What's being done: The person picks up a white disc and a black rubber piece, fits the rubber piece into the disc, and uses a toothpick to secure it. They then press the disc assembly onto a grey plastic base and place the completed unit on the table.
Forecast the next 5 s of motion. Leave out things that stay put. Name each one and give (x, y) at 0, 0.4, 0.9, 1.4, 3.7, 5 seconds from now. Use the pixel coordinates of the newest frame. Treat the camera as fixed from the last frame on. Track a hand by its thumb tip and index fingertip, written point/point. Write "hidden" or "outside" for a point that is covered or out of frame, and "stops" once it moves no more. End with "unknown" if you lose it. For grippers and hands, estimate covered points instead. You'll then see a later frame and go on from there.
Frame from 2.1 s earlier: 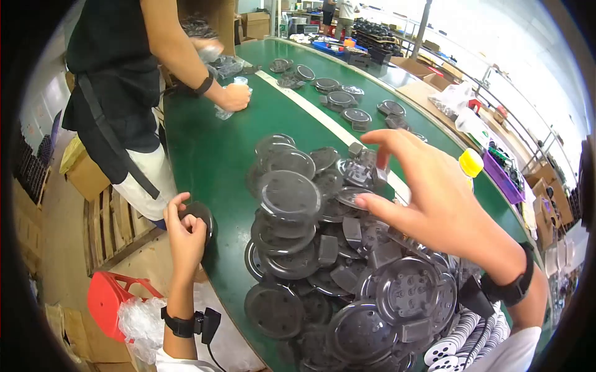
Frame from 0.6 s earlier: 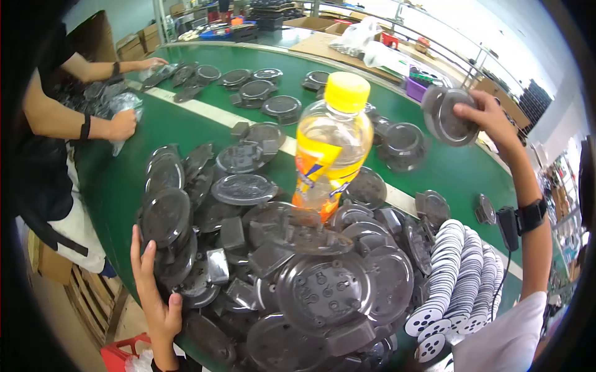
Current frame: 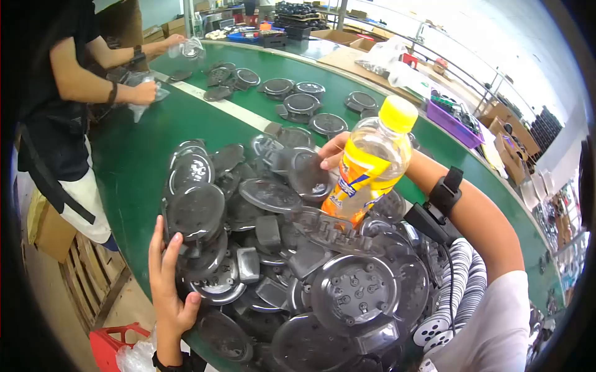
grey round plastic base: hidden (412, 144) (421, 150) (447, 180) hidden (220, 279)
right hand: (337, 169)/(324, 151) (390, 136)/(394, 127) (422, 152)/(432, 152) (450, 183)/(458, 179) unknown

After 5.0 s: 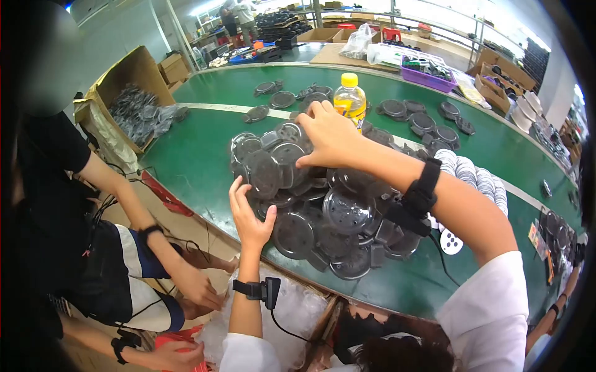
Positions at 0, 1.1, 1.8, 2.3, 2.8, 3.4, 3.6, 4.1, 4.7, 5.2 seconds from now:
white backing disc with holes: hidden (452, 239) (452, 239) (452, 239) (453, 239) (497, 241) (499, 248) (495, 251) (499, 254) (497, 260)
black round rubber pad: hidden hidden hidden hidden hidden hidden hidden (499, 244) (503, 250) (502, 256)
left hand: (276, 205)/(249, 182) (229, 253)/(219, 236) (475, 312)/(482, 299) (475, 284)/(482, 267) (454, 250)/(454, 225) (506, 232)/(506, 233) (506, 236)/(505, 237) (503, 249)/(505, 242) (504, 252)/(510, 244) (498, 259)/(502, 255)

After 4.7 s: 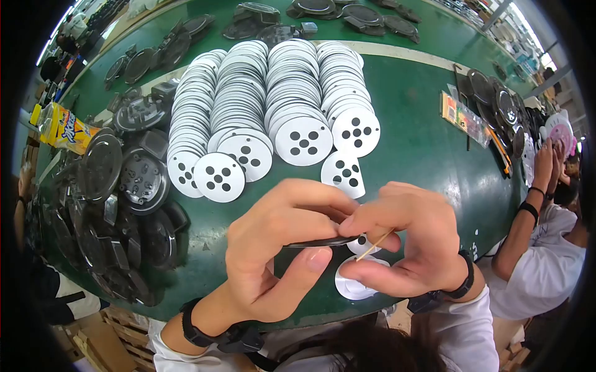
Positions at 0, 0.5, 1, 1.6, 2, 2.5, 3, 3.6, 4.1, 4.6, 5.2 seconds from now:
white backing disc with holes: (319, 245) (335, 242) (321, 241) hidden hidden hidden hidden hidden hidden hidden (343, 210)
black round rubber pad: (321, 242) (340, 239) (321, 237) (304, 233) (304, 236) (305, 232) (314, 238) (309, 234) (308, 235) (305, 234) hidden
wooden toothpick: (372, 246) (372, 214) (377, 241) (349, 240) (349, 235) (348, 235) (347, 237) (349, 236) (348, 232) hidden hidden
left hand: (332, 242)/(338, 225) (335, 242)/(339, 236) (333, 250)/(332, 231) (322, 243)/(326, 226) (325, 239)/(312, 224) (327, 240)/(312, 222) (310, 231)/(322, 217) (312, 231)/(315, 222) (314, 233)/(319, 218) (312, 228)/(322, 216) (326, 229)/(328, 202)
right hand: (348, 252)/(357, 234) (359, 237)/(360, 232) (378, 252)/(361, 233) (377, 227)/(351, 213) (375, 228)/(349, 209) (374, 235)/(347, 208) (368, 230)/(348, 207) (378, 226)/(351, 209) (379, 229)/(351, 209) (374, 225)/(348, 204) (380, 204)/(368, 185)

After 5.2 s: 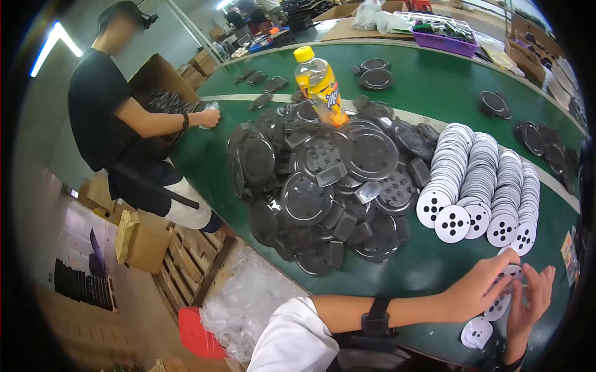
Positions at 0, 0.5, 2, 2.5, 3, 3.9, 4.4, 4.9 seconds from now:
white backing disc with holes: (509, 276) (508, 274) (501, 271) (497, 275) (497, 281) stops
left hand: (506, 280)/(516, 265) (501, 278)/(517, 251) (506, 271)/(510, 263) (507, 277)/(508, 269) (505, 282)/(508, 271) (502, 278)/(509, 265) (499, 274)/(508, 258) (497, 280)/(509, 257)
right hand: (523, 281)/(527, 266) (520, 273)/(528, 257) (518, 285)/(519, 288) (520, 281)/(522, 277) (514, 283)/(517, 281) (511, 283)/(515, 284) (512, 283)/(516, 283) (513, 283)/(515, 277)

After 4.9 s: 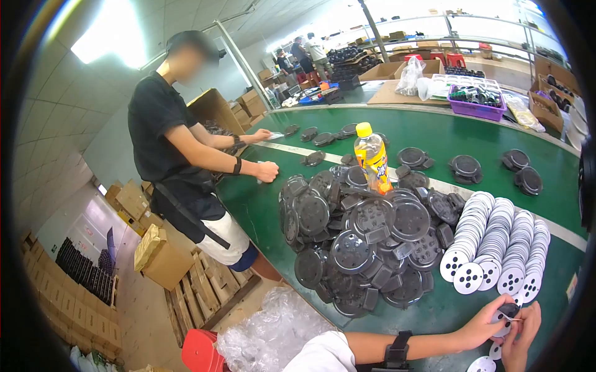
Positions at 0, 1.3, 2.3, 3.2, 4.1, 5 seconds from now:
white backing disc with holes: (501, 324) (504, 315) (504, 314) (469, 349) stops
black round rubber pad: (508, 310) (511, 301) (510, 297) (498, 283) (512, 323) (518, 311)
left hand: (502, 323)/(515, 302) (500, 319)/(513, 291) (502, 301)/(512, 290) (496, 271)/(500, 270) (510, 313)/(519, 311) (482, 249)/(481, 230)
right hand: (517, 324)/(519, 320) (519, 322)/(526, 308) (510, 327)/(513, 324) (512, 328)/(513, 324) (507, 347)/(515, 317) (519, 327)/(522, 295)

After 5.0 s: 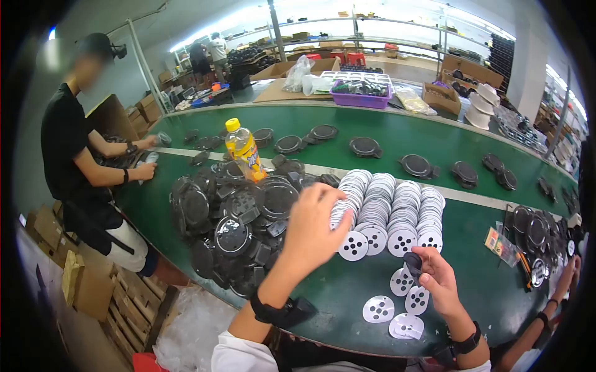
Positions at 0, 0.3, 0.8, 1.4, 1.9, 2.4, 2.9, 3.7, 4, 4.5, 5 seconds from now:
black round rubber pad: (413, 266) (413, 267) (413, 268) (423, 261) (444, 252) (426, 262) (423, 263) (420, 261) (420, 261) (420, 261) (413, 260)
grey round plastic base: (277, 199) (282, 199) (287, 196) (307, 163) (410, 246) (409, 253) (408, 254) (414, 254) stops
wooden toothpick: hidden hidden hidden hidden hidden (447, 258) (447, 263) hidden hidden hidden (450, 247)
left hand: (348, 214)/(342, 198) (286, 222)/(273, 183) (291, 209)/(290, 174) (294, 161)/(273, 158) (404, 245)/(405, 224) (402, 264)/(404, 246) (401, 267)/(404, 248) (398, 267)/(404, 247) (400, 265)/(406, 247) (402, 265)/(406, 249) (400, 260)/(400, 241)
right hand: (420, 280)/(414, 251) (421, 277)/(414, 251) (420, 272)/(413, 251) (431, 265)/(424, 242) (451, 261)/(446, 231) (433, 266)/(434, 251) (427, 269)/(431, 256) (408, 279)/(434, 250) (407, 279)/(433, 249) (405, 282)/(433, 248) (429, 257)/(436, 246)

